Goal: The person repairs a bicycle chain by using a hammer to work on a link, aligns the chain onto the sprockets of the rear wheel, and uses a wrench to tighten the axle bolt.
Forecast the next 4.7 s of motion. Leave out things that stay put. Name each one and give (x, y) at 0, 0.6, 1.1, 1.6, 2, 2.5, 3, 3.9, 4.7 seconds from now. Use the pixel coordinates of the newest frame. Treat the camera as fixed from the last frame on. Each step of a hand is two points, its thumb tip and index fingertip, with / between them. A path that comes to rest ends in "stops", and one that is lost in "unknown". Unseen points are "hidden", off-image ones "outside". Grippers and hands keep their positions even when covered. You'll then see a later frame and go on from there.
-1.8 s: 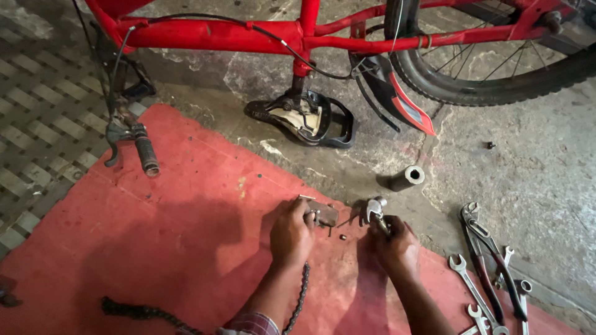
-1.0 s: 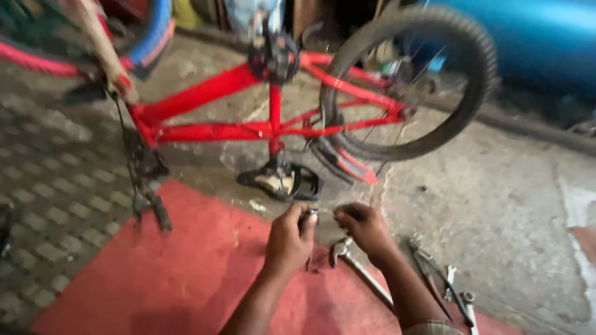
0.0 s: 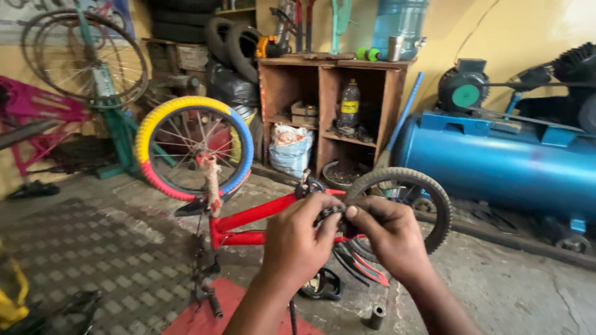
bicycle chain: (330, 214) (307, 205) (267, 320) (287, 329) outside outside outside outside outside
claw hammer with metal handle: outside outside outside outside outside outside (353, 312) (346, 305) (343, 301)
rusty metal block: outside outside outside outside outside (316, 322) (338, 324) stops
left hand: (336, 215)/(333, 205) (310, 208)/(311, 199) (309, 221)/(310, 208) (340, 244)/(343, 235) (338, 283)/(340, 277) (315, 297)/(315, 296) (325, 313)/(322, 312) (332, 314)/(332, 307) (331, 317)/(330, 314)
right hand: (349, 212)/(343, 212) (326, 213)/(325, 207) (329, 214)/(332, 214) (353, 250)/(355, 241) (348, 290)/(348, 281) (320, 334)/(321, 327) (357, 318)/(362, 310) (353, 326)/(353, 313) (350, 323)/(349, 314)

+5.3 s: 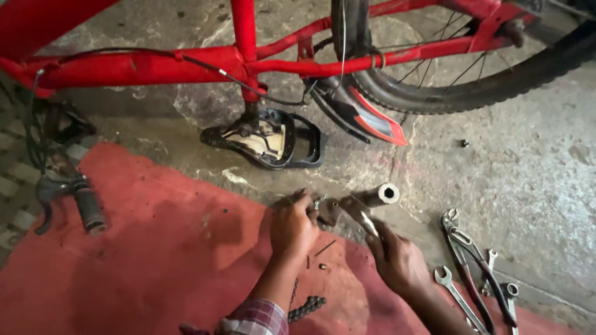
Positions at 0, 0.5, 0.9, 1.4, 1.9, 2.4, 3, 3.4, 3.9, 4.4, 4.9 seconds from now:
bicycle chain: (305, 308) (292, 288) (317, 317) hidden hidden hidden (367, 132) (326, 138) (410, 99) (410, 97) (376, 87)
claw hammer with metal handle: (369, 226) (381, 235) (430, 311) stops
left hand: (316, 208)/(312, 206) (313, 202)/(310, 197) (332, 175)/(327, 167) unknown
right hand: (372, 238)/(375, 223) (371, 227)/(375, 215) (301, 258)/(301, 223) outside outside outside outside (436, 74)/(430, 74) (417, 71)/(412, 48) (412, 73)/(400, 63) (452, 92)/(441, 91)

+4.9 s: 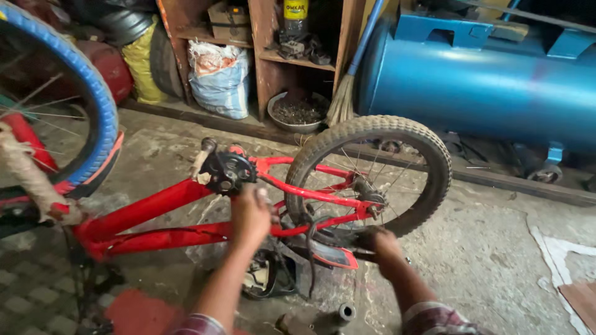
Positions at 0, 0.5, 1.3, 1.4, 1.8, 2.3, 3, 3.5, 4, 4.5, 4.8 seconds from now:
bicycle chain: (310, 242) (288, 295) outside outside outside outside outside outside outside outside outside
left hand: (263, 190)/(267, 191) (66, 231)/(75, 223) outside outside outside outside outside outside outside outside outside
right hand: (364, 233)/(359, 232) (408, 280)/(404, 277) outside outside outside outside outside outside outside outside outside

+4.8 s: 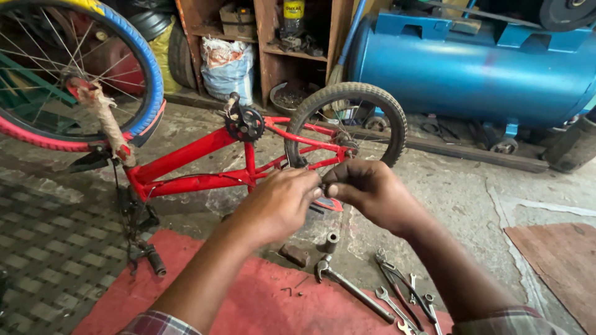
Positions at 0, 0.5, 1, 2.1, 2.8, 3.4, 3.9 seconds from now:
bicycle chain: (324, 188) (304, 187) (296, 180) (299, 195) (317, 193) (313, 198) (305, 193)
rusty metal block: (294, 255) (294, 255) (294, 255) (295, 248) (306, 252) stops
hollow steel cylinder: (332, 242) (332, 242) (332, 242) (332, 242) (330, 234) (321, 251) (314, 246)
left hand: (316, 188)/(309, 191) (292, 222)/(289, 216) (265, 258)/(270, 244) (279, 247)/(276, 249) (309, 235)/(307, 237) (312, 246)/(314, 245) (287, 230)/(286, 231)
right hand: (329, 192)/(328, 188) (310, 221)/(310, 215) (286, 246)/(282, 236) (307, 255)/(306, 249) (322, 237)/(328, 226) (330, 251)/(334, 242) (315, 255)/(314, 237)

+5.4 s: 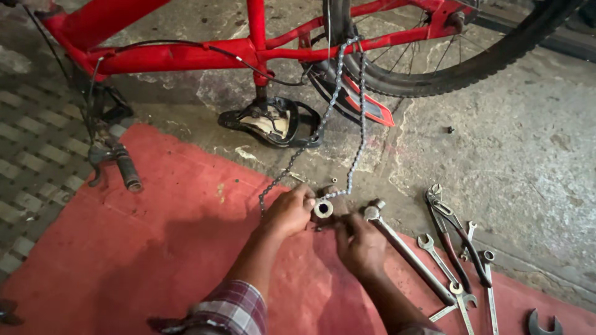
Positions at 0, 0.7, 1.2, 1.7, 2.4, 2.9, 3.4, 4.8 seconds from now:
claw hammer with metal handle: (410, 256) (391, 223) (367, 215) (369, 205) (422, 258) (414, 248) stops
small metal nut: (318, 229) (318, 229) (318, 229) (318, 229) (318, 229) (322, 211) (325, 194) (327, 202)
right hand: (335, 227)/(338, 216) (388, 227)/(394, 218) (359, 211)/(358, 197) (360, 206)/(360, 190) (378, 229)/(382, 218) (324, 240)/(316, 235) (342, 189)/(339, 184) (333, 207)/(327, 194)

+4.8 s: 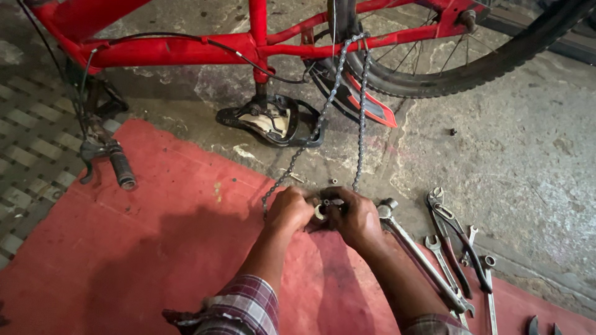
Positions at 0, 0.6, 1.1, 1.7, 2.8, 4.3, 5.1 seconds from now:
claw hammer with metal handle: (419, 256) (408, 219) (359, 212) (410, 239) (427, 263) (427, 263) (407, 230)
left hand: (315, 203)/(313, 198) (314, 199)/(315, 196) (312, 200)/(315, 198) (312, 199)/(313, 198) (304, 190)/(302, 188) (312, 192)/(309, 191) (313, 200)/(310, 196)
right hand: (333, 207)/(327, 193) (400, 216)/(408, 210) (345, 209)/(345, 201) (397, 223)/(406, 214) (364, 192)/(368, 190) (356, 204)/(356, 199) (401, 232)/(406, 223)

